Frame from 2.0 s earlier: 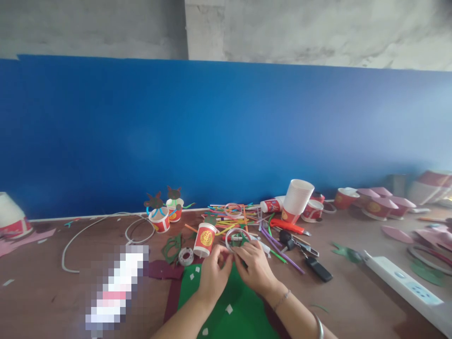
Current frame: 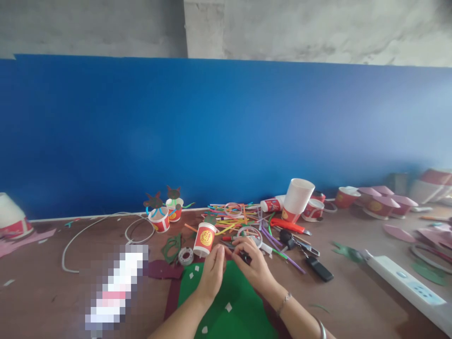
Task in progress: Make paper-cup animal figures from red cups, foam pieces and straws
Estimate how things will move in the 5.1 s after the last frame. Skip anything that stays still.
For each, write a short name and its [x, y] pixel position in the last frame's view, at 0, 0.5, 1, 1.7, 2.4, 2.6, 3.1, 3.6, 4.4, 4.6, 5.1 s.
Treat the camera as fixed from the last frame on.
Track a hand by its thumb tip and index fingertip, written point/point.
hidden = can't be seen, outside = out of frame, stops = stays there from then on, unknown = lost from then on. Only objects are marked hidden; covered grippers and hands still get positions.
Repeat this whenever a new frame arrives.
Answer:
left hand: [223, 246]/[227, 259] [213, 240]/[228, 243] [217, 241]/[232, 247] [229, 251]/[228, 259] [229, 255]/[230, 263] [229, 253]/[230, 261] [235, 258]/[233, 265] [236, 256]/[233, 264] [230, 253]/[229, 261] [230, 255]/[230, 262] [229, 253]/[229, 257]
right hand: [235, 254]/[235, 257] [229, 265]/[225, 270] [236, 260]/[232, 258] [237, 252]/[236, 256] [235, 252]/[234, 257] [235, 252]/[232, 255] [233, 252]/[240, 264] [234, 248]/[240, 262] [234, 253]/[230, 258] [234, 253]/[232, 260] [243, 253]/[239, 254]

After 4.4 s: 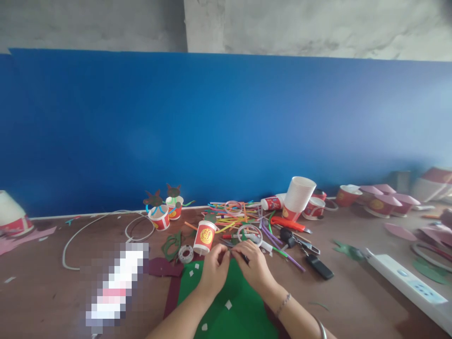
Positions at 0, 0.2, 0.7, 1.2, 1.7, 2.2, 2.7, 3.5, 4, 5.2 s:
red paper cup figure with green foam head and straw arms: [205, 237] [205, 237] [205, 237] [205, 237] [205, 237] [205, 237] [206, 236] [215, 241] stops
small dark green foam circle: hidden hidden hidden [234, 250] [234, 250] [233, 247] hidden hidden hidden [237, 219]
left hand: [230, 251]/[229, 259] [230, 253]/[230, 260] [229, 251]/[229, 255] [228, 255]/[232, 257] [230, 249]/[230, 255] [233, 253]/[234, 260] [209, 241]/[201, 228] [214, 238]/[207, 233] [219, 240]/[199, 227] [219, 241]/[201, 228]
right hand: [234, 251]/[230, 256] [234, 251]/[231, 257] [243, 251]/[239, 252] [237, 247]/[238, 256] [236, 247]/[239, 255] [235, 245]/[236, 254] [242, 230]/[245, 234] [235, 219]/[237, 221] [236, 213]/[238, 218] [236, 217]/[242, 220]

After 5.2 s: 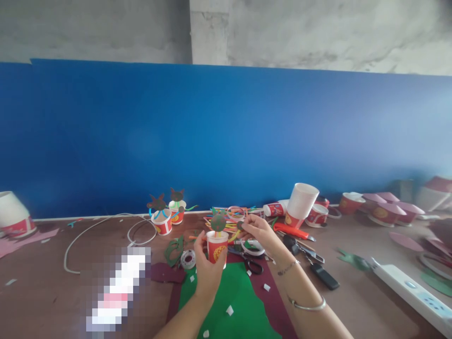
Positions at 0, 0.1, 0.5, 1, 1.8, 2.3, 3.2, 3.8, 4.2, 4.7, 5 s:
right hand: [239, 223]/[245, 226] [240, 224]/[246, 226] [241, 226]/[247, 225] [238, 227]/[237, 230] [242, 233]/[241, 238] [240, 229]/[242, 237] [240, 224]/[241, 232] [238, 230]/[248, 240] [239, 228]/[240, 237] [249, 247]/[250, 250] [256, 248]/[252, 250]

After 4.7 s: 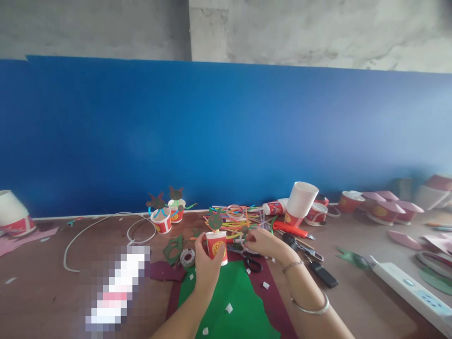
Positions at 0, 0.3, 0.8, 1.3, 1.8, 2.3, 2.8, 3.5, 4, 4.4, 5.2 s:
red paper cup figure with green foam head and straw arms: [217, 248] [217, 244] [215, 238] [216, 238] [216, 238] [216, 238] [216, 238] [216, 238] [215, 241] [199, 228] [203, 228]
left hand: [220, 245]/[205, 233] [219, 245]/[204, 233] [226, 254]/[224, 235] [230, 259]/[234, 242] [224, 250]/[225, 250] [221, 250]/[223, 253] [216, 250]/[219, 249] [218, 248]/[219, 248] [219, 248]/[200, 228] [206, 239]/[188, 228] [208, 240]/[192, 230]
right hand: [249, 245]/[250, 248] [256, 246]/[251, 249] [242, 248]/[242, 253] [237, 247]/[238, 253] [232, 245]/[229, 252] [232, 247]/[233, 254] [250, 244]/[254, 254] [224, 246]/[223, 248] [230, 243]/[231, 246] [234, 251]/[225, 247] [244, 249]/[234, 229]

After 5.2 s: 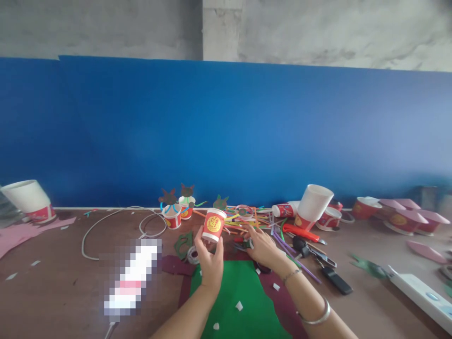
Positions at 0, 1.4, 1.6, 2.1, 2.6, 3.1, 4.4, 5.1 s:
red paper cup figure with green foam head and straw arms: [213, 226] [246, 238] [247, 236] [250, 229] [260, 225] [265, 220] [280, 193] [272, 198]
left hand: [218, 238]/[201, 227] [236, 265]/[241, 253] [234, 263]/[244, 257] [211, 243]/[212, 233] [221, 263]/[218, 242] [204, 260]/[215, 247] [235, 244]/[245, 232] [221, 268]/[221, 265]
right hand: [253, 250]/[242, 229] [248, 257]/[238, 238] [254, 253]/[244, 236] [258, 243]/[257, 235] [272, 238]/[276, 230] [275, 236]/[281, 229] [297, 206]/[307, 198] [291, 209]/[299, 197]

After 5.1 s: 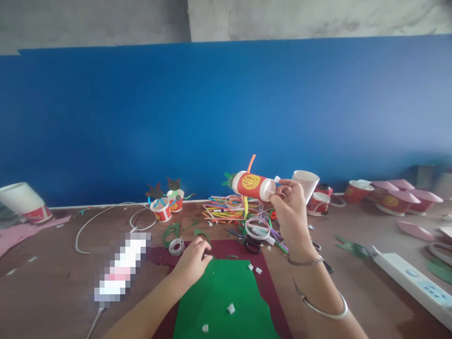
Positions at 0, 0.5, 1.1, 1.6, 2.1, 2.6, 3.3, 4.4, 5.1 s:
red paper cup figure with green foam head and straw arms: [253, 186] [240, 197] [213, 237] [215, 241] stops
left hand: [209, 256]/[210, 253] [209, 264]/[213, 259] [190, 222]/[188, 219] [211, 228]/[209, 222] [212, 229]/[215, 219] [213, 230]/[216, 220] [214, 229]/[213, 216] [212, 224]/[214, 228] [214, 226]/[216, 230]
right hand: [271, 196]/[279, 183] [258, 203]/[260, 186] [218, 243]/[209, 224] [214, 225]/[219, 232] [220, 226]/[220, 230] [222, 226]/[220, 230] [219, 224]/[219, 226] [221, 221]/[218, 224] [220, 224]/[215, 229]

